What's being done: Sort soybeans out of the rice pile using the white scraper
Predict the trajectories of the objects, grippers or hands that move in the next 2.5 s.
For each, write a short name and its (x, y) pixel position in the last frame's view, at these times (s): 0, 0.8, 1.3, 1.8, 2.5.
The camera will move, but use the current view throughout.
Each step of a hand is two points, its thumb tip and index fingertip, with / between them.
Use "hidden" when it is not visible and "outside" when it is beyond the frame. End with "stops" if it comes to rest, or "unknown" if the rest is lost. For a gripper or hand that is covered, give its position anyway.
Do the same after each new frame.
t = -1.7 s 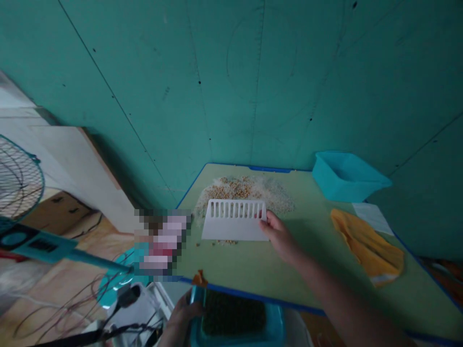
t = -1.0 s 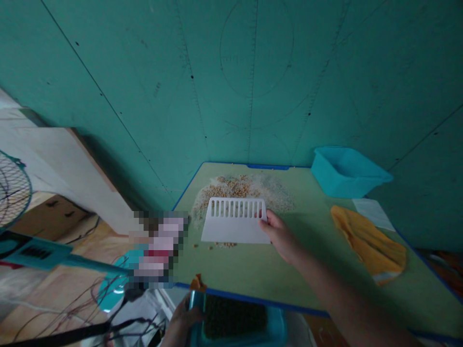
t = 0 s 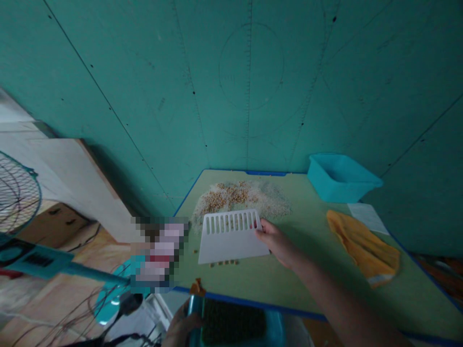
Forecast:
white slotted scraper: (232, 237) (235, 246) (240, 257) (243, 267) (248, 270)
blue tray of green beans and soybeans: (234, 324) (237, 328) (245, 332) (242, 338) (241, 339)
left hand: (198, 316)/(198, 305) (202, 322)/(201, 308) (207, 325)/(204, 311) (205, 326)/(208, 304) (205, 328)/(212, 295)
right hand: (253, 233)/(247, 228) (256, 246)/(250, 239) (261, 259)/(261, 255) (266, 267)/(265, 265) (271, 270)/(273, 268)

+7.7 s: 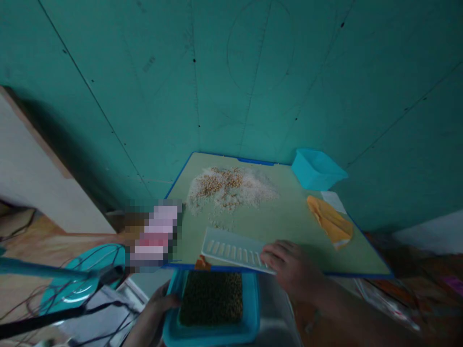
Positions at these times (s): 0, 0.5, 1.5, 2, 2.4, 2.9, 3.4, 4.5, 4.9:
white slotted scraper: (237, 252) (262, 214) (249, 209) (247, 210) (247, 214) (246, 211) (244, 217) (247, 233) (251, 247)
blue tray of green beans and soybeans: (212, 305) (219, 302) (222, 302) (224, 303) (224, 302) (225, 302) (227, 302) (228, 302) (232, 300)
left hand: (184, 302)/(189, 283) (190, 302)/(197, 279) (194, 305)/(202, 276) (195, 303)/(203, 277) (200, 300)/(206, 276) (199, 300)/(203, 279) (200, 297)/(200, 280) (200, 296)/(203, 280) (203, 296)/(207, 279)
right hand: (267, 259)/(260, 262) (287, 219)/(278, 219) (271, 210)/(267, 212) (269, 211)/(265, 213) (269, 214)/(264, 215) (267, 212)/(264, 214) (267, 218)/(264, 220) (272, 232)/(270, 235) (277, 244)/(274, 247)

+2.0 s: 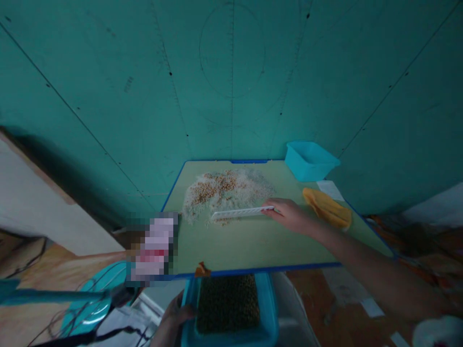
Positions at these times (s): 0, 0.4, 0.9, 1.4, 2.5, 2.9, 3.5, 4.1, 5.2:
white slotted scraper: (242, 212) (242, 216) (241, 213) (240, 220) (244, 236) (248, 248) (252, 269) (311, 227) (274, 252)
blue tray of green beans and soybeans: (229, 307) (229, 307) (230, 306) (231, 307) (232, 306) (236, 304) (251, 301) (251, 301) (236, 305)
left hand: (200, 311)/(206, 284) (204, 308)/(209, 283) (203, 307)/(206, 287) (203, 305)/(203, 288) (204, 304)/(206, 287) (207, 303)/(210, 286) (220, 300)/(222, 280) (222, 298)/(223, 280) (205, 305)/(207, 286)
right hand: (263, 210)/(260, 212) (263, 213)/(260, 215) (261, 212)/(260, 213) (261, 217)/(260, 220) (267, 231)/(266, 235) (272, 243)/(271, 246) (281, 262)/(277, 266) (333, 234)/(332, 241) (296, 250)/(297, 255)

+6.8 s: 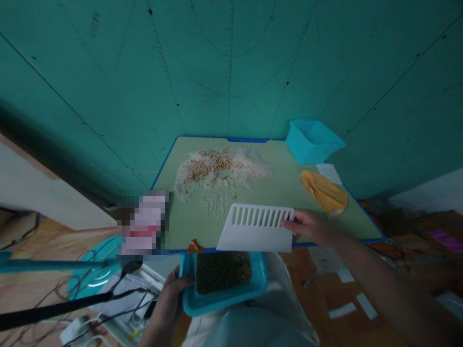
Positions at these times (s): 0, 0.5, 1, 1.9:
white slotted scraper: (258, 228) (274, 208) (264, 246) (259, 249)
left hand: (196, 282)/(196, 268) (195, 282)/(197, 264) (197, 283)/(200, 263) (200, 279)/(203, 260)
right hand: (280, 224)/(280, 228) (293, 210)/(293, 214) (291, 246)/(290, 254) (291, 246)/(285, 254)

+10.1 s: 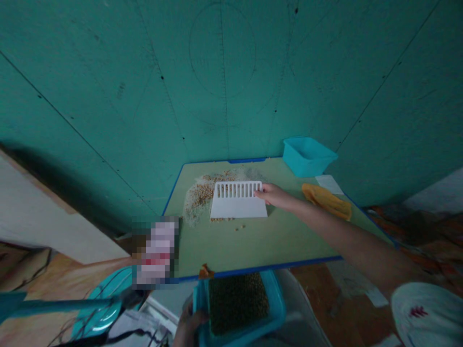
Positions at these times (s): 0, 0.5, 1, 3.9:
white slotted scraper: (238, 200) (243, 206) (249, 212) (246, 233)
left hand: (206, 312)/(205, 305) (205, 314)/(201, 307) (214, 314)/(214, 292) unknown
right hand: (253, 194)/(254, 198) (259, 199)/(260, 203) (265, 205)/(266, 209) (260, 224)/(262, 227)

